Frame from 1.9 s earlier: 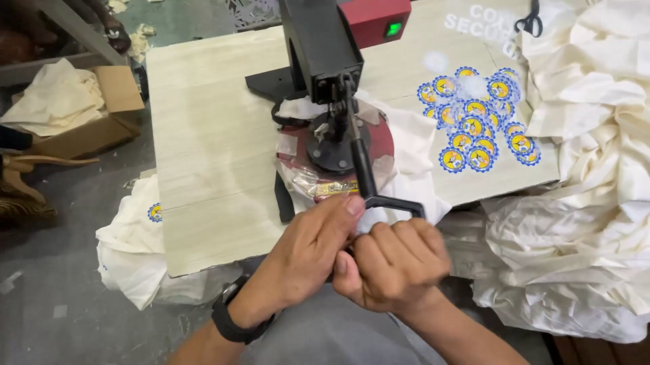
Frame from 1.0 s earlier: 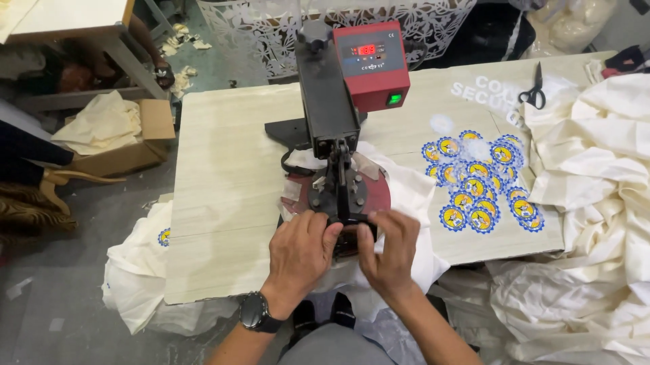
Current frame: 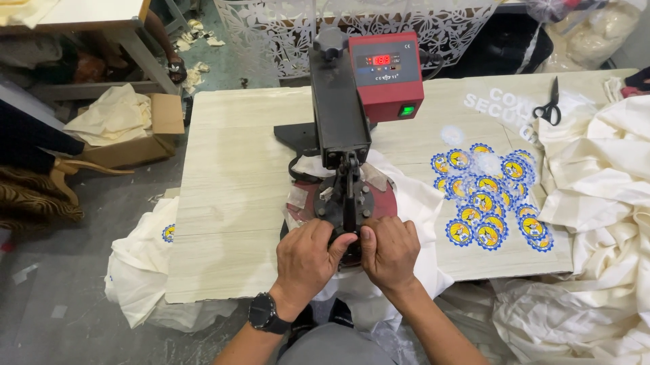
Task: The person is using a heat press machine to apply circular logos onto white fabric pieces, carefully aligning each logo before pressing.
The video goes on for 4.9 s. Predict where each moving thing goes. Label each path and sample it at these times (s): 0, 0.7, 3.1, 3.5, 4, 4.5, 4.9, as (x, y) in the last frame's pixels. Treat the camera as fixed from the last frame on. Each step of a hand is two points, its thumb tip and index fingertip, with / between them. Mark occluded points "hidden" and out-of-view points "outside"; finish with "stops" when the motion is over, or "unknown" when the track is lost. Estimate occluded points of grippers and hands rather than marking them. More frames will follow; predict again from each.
black and red heat press swing head with lever: (347, 165) (344, 165) (440, 97) (437, 102) stops
round blue and yellow logo transfer: (487, 235) (487, 235) (487, 235) (489, 239) (499, 235) (477, 250) (352, 227)
left hand: (352, 238)/(324, 245) (340, 245)/(327, 238) (355, 230)/(347, 207) (384, 241)/(368, 201) (447, 259)/(440, 240) (475, 243)/(468, 238) (339, 227)/(326, 217)
right hand: (367, 229)/(365, 234) (362, 237)/(361, 233) (551, 59)/(555, 73) (481, 241)/(506, 233) (489, 239)/(499, 236) (476, 268)/(472, 241) (365, 229)/(371, 214)

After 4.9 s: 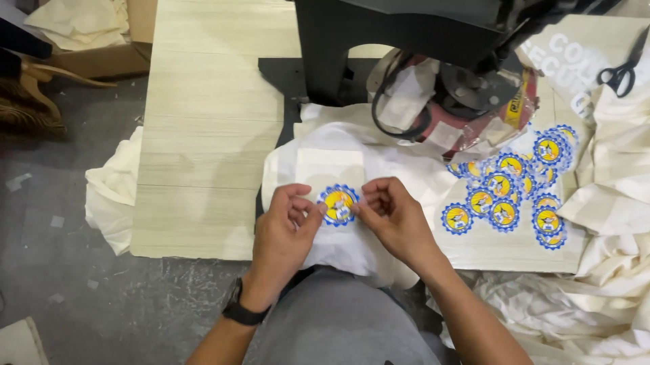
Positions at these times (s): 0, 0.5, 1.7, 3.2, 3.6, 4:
round blue and yellow logo transfer: (338, 205) (328, 192) (329, 195) (328, 192) stops
left hand: (321, 207)/(308, 191) (307, 185)/(310, 178) (308, 196)/(311, 186) (308, 192)/(305, 180) (279, 176)/(277, 163) (308, 191)/(308, 183)
right hand: (353, 208)/(364, 190) (347, 195)/(353, 188) (350, 203)/(347, 195) (346, 200)/(346, 194) (343, 200)/(345, 193) (350, 198)/(347, 191)

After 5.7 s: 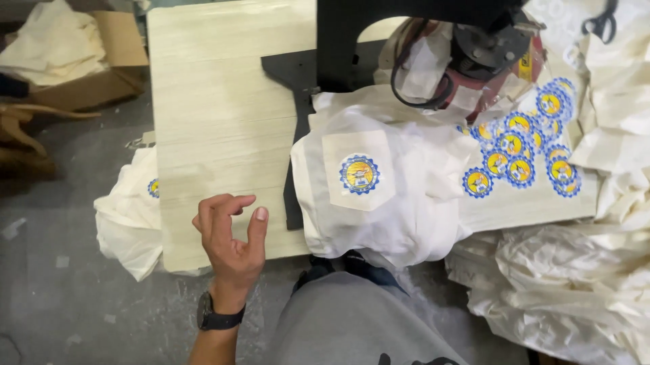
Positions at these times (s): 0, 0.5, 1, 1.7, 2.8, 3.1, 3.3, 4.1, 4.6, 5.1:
black and red heat press swing head with lever: (493, 20) (490, 27) (407, 132) hidden (386, 129) (382, 125) (381, 124) (382, 140) (402, 141) (390, 146)
left hand: (262, 208)/(256, 199) (310, 230)/(300, 220) outside unknown

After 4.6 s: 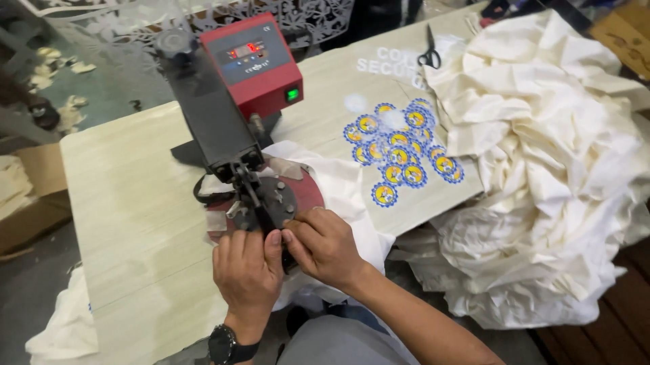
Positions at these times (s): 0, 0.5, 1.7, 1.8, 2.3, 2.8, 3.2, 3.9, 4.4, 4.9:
left hand: (275, 235)/(263, 248) (271, 241)/(260, 255) (271, 242)/(262, 265) (271, 242)/(262, 265) (273, 235)/(263, 257) (273, 237)/(263, 260) (276, 234)/(266, 256) (274, 235)/(265, 258) (274, 237)/(263, 257) (274, 246)/(262, 265)
right hand: (287, 233)/(287, 229) (281, 241)/(281, 236) (282, 239)/(284, 240) (283, 239)/(284, 240) (287, 229)/(287, 231) (285, 233)/(288, 236) (285, 235)/(289, 235) (291, 244)/(289, 228) stops

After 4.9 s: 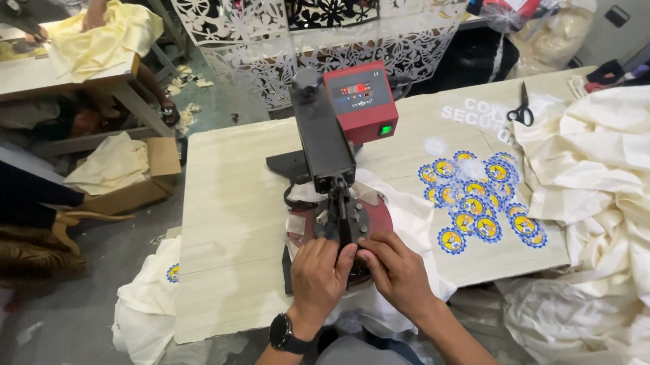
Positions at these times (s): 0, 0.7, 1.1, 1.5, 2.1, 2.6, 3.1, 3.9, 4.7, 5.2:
black and red heat press swing head with lever: (336, 185) (337, 182) (334, 184) (335, 184) (337, 182) (338, 183) (336, 179) (324, 185) (338, 155) (338, 143)
left hand: (353, 248)/(336, 264) (353, 243)/(336, 261) (352, 246)/(337, 261) (353, 246)/(337, 261) (352, 254)/(337, 252) (353, 256)/(336, 255) (351, 254)/(338, 249) (266, 55)/(283, 62) (346, 30)/(324, 28) (347, 28)/(325, 25)
right hand: (364, 254)/(361, 240) (362, 248)/(360, 241) (361, 252)/(359, 243) (360, 252)/(360, 242) (363, 253)/(360, 239) (378, 106)/(371, 90) (364, 223)/(362, 217) (389, 59)/(389, 91) (363, 122)/(351, 96) (365, 121)/(353, 97)

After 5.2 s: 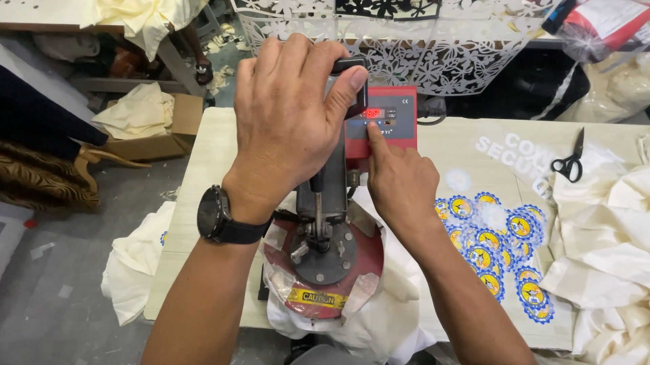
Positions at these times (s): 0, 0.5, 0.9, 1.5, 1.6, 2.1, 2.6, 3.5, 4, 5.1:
black and red heat press swing head with lever: (321, 208) (320, 209) (315, 203) (315, 207) (315, 207) (313, 207) (313, 210) (313, 205) (332, 218) (371, 212)
left hand: (361, 74)/(339, 59) (361, 73)/(341, 58) (347, 70)/(335, 61) (346, 71)/(337, 62) (348, 72)/(337, 59) (348, 69)/(336, 64) (346, 74)/(334, 65) (341, 70)/(334, 60) (358, 73)/(332, 75) (365, 55)/(351, 72)
right hand: (379, 156)/(373, 125) (373, 156)/(372, 124) (377, 155)/(372, 127) (380, 151)/(371, 129) (382, 153)/(372, 131) (381, 154)/(373, 127) (380, 157)/(372, 133) (390, 158)/(377, 126) (457, 213)/(453, 188) (489, 189)/(483, 168)

